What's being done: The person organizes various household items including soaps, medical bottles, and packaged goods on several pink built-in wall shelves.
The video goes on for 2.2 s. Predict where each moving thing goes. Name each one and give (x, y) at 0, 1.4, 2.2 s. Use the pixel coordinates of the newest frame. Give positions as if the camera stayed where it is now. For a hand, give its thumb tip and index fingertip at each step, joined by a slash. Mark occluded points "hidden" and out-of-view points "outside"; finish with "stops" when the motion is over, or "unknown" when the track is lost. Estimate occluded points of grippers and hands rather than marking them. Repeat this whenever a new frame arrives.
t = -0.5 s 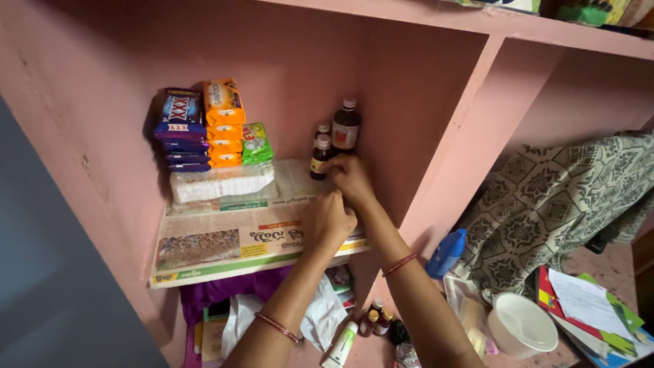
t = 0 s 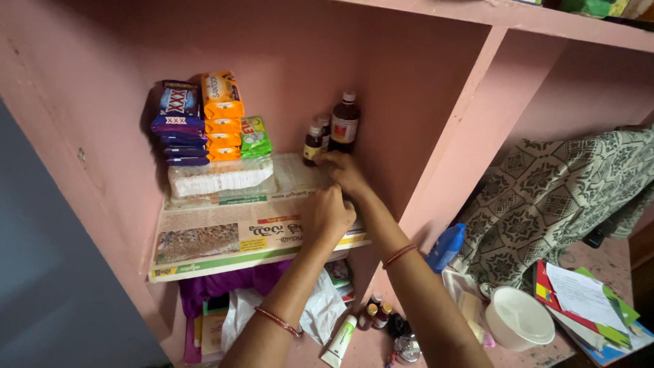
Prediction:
small amber bottle with gold cap: (382, 316) (382, 316) (407, 309)
right hand: (330, 169)/(316, 157) (404, 259)/(396, 258) (392, 305)/(402, 300)

